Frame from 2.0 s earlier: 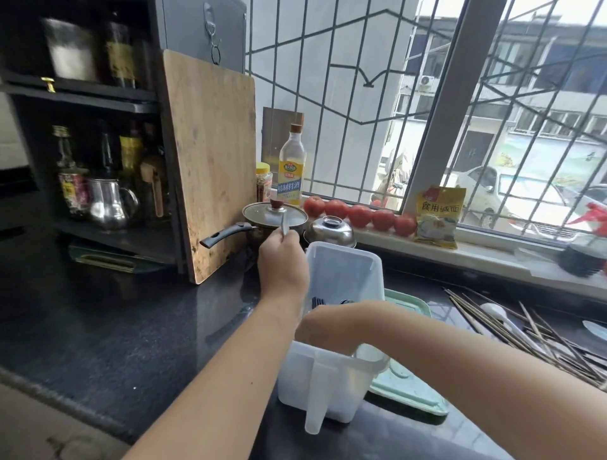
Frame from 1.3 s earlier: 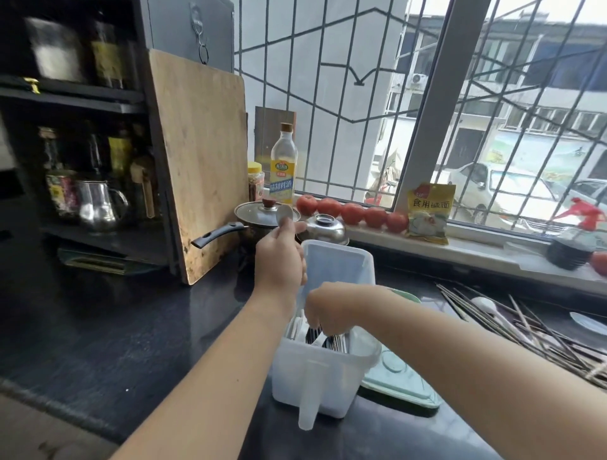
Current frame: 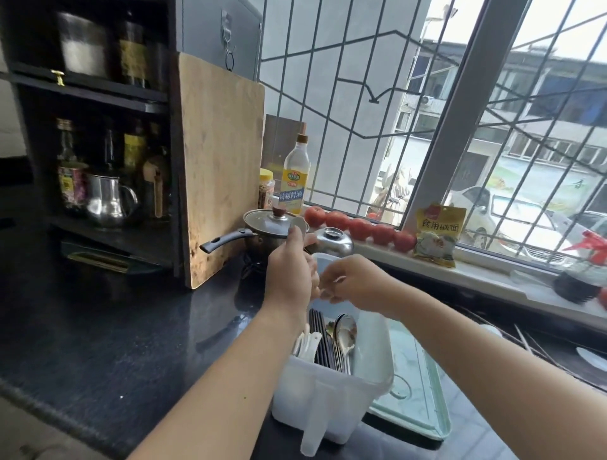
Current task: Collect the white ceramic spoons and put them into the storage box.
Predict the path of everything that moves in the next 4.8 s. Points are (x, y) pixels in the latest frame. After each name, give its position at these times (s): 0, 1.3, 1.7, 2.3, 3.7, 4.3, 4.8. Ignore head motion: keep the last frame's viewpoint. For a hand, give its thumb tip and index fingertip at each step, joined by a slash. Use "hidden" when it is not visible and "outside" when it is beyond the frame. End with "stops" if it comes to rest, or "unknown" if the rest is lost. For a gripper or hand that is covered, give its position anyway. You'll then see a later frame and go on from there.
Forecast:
small white ceramic spoon: (298, 229) (301, 230) (311, 236) (330, 261) (324, 354) stops
left hand: (292, 226)/(319, 237) (301, 242)/(313, 249) (306, 249)/(322, 250) (307, 240)/(310, 242) (395, 263)/(416, 263) (501, 404)/(506, 390) (482, 372)/(486, 356)
right hand: (328, 289)/(321, 291) (314, 336)/(314, 349) (319, 286)/(314, 291) (350, 277)/(347, 278) (432, 315)/(441, 337) outside (518, 346)/(514, 343)

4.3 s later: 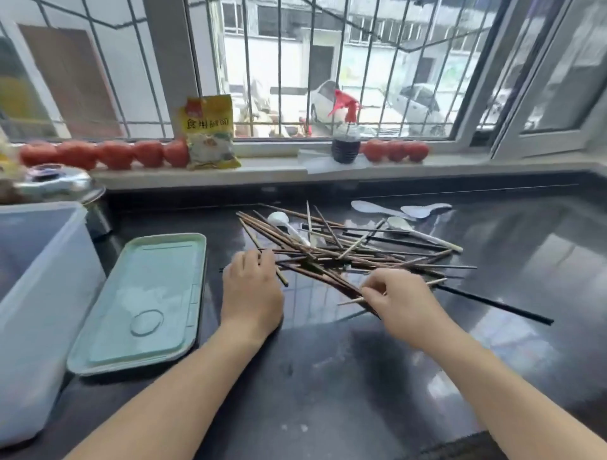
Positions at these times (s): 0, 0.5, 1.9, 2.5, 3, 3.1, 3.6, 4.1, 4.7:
long-handled white ceramic spoon: (286, 227) (278, 219) (284, 217) (197, 163) outside outside outside outside (28, 330)
white spoon with green-tipped handle: (420, 233) (420, 233) (401, 223) (221, 141) outside outside outside outside hidden
left hand: (265, 286)/(268, 271) (251, 264)/(254, 247) (269, 241)/(269, 263) (194, 207)/(210, 225) outside outside outside outside outside
right hand: (364, 290)/(362, 299) (292, 223)/(291, 222) (428, 234)/(424, 228) (259, 158)/(259, 172) outside outside (47, 305)/(56, 297) outside (19, 297)/outside

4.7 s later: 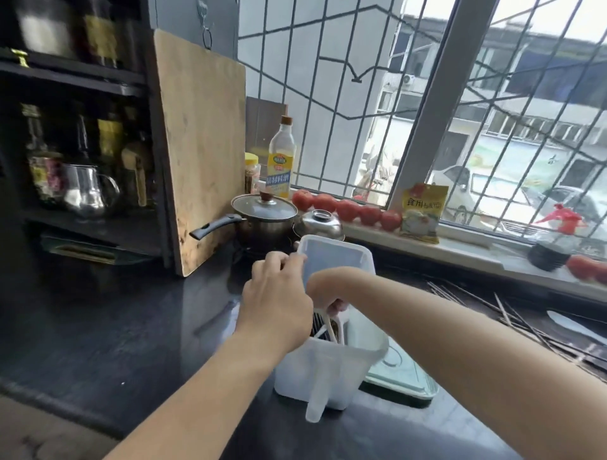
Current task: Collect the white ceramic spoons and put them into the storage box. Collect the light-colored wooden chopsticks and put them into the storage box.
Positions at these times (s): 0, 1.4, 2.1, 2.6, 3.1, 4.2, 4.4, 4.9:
small white ceramic spoon: (321, 331) (311, 303) (360, 321) hidden hidden hidden hidden hidden
bunch of light wooden chopsticks: hidden hidden outside outside outside (487, 326) (522, 337) (476, 291)
left hand: (291, 291)/(301, 251) (291, 296)/(302, 271) (483, 387)/(508, 378) (487, 401)/(486, 389) (496, 388)/(515, 390) (489, 333)/(507, 340) (516, 349)/(535, 361) (477, 316)/(484, 326)
right hand: (334, 301)/(329, 305) (329, 324)/(337, 328) (508, 367)/(515, 391) (587, 434)/(564, 410) outside (562, 330)/(556, 323) (529, 331)/(525, 330) (545, 339)/(540, 342)

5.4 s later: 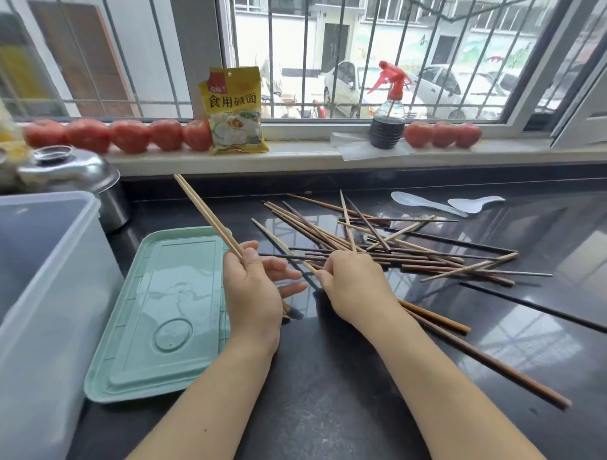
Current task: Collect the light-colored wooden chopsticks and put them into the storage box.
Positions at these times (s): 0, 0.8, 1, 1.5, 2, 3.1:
bunch of light wooden chopsticks: (228, 242) (232, 242) (236, 240) (288, 217) (257, 217) (278, 231)
left hand: (242, 246)/(259, 239) (242, 246)/(257, 237) (244, 246)/(260, 240) (292, 241)/(303, 252) (275, 240)/(290, 242) (291, 251)/(301, 239)
right hand: (318, 266)/(323, 274) (286, 272)/(277, 277) (287, 276)/(276, 279) (416, 232)/(394, 226) (429, 215)/(413, 214) (382, 214)/(374, 217)

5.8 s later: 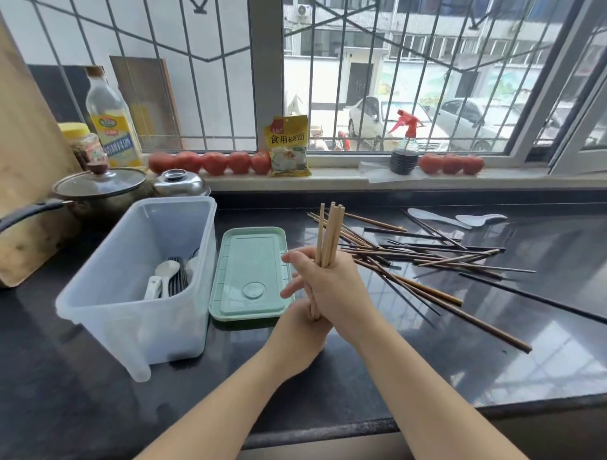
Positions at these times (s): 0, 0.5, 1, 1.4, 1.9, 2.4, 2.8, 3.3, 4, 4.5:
bunch of light wooden chopsticks: (325, 256) (228, 199) (115, 171) (95, 165) (59, 162) (61, 168) (115, 155) (266, 160) (376, 164) (335, 174)
single light wooden chopstick: hidden hidden hidden hidden (166, 166) (163, 256) hidden hidden hidden hidden
left hand: (316, 309)/(329, 314) (215, 250)/(221, 264) (119, 188)/(138, 202) (105, 192)/(124, 201) (83, 191)/(95, 206) (91, 207)/(86, 210) (120, 194)/(132, 207) (282, 188)/(282, 206) (378, 216)/(371, 224) (334, 211)/(333, 222)
right hand: (293, 256)/(283, 264) (198, 183)/(201, 189) (106, 163)/(103, 193) (113, 171)/(106, 182) (169, 160)/(157, 169) (187, 253)/(173, 259) (153, 206)/(148, 214) (270, 174)/(268, 174) (363, 164)/(353, 171) (326, 161)/(319, 172)

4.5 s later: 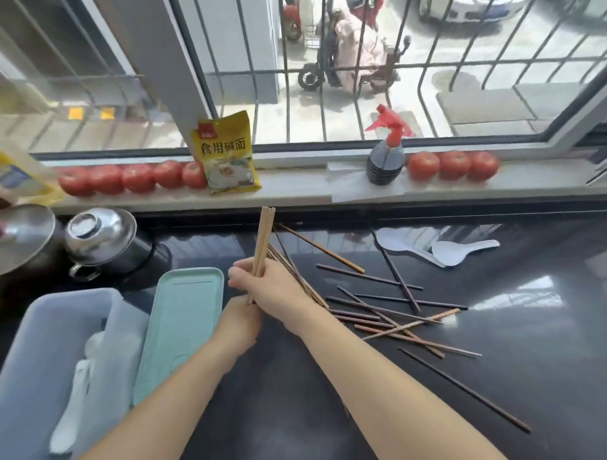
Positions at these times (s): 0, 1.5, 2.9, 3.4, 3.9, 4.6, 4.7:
bunch of light wooden chopsticks: (261, 251) (145, 308) outside outside outside outside outside
single light wooden chopstick: hidden hidden hidden hidden (71, 426) (16, 345) (24, 367)
dark chopstick: hidden (295, 327) outside outside outside outside hidden
left hand: (256, 301)/(260, 303) (181, 335)/(168, 360) outside outside outside outside outside
right hand: (232, 269)/(231, 269) (302, 307)/(290, 301) (86, 400)/(98, 385) (90, 403)/(100, 397) (79, 400)/(63, 412) (14, 340)/(17, 357) (33, 383)/(32, 381)

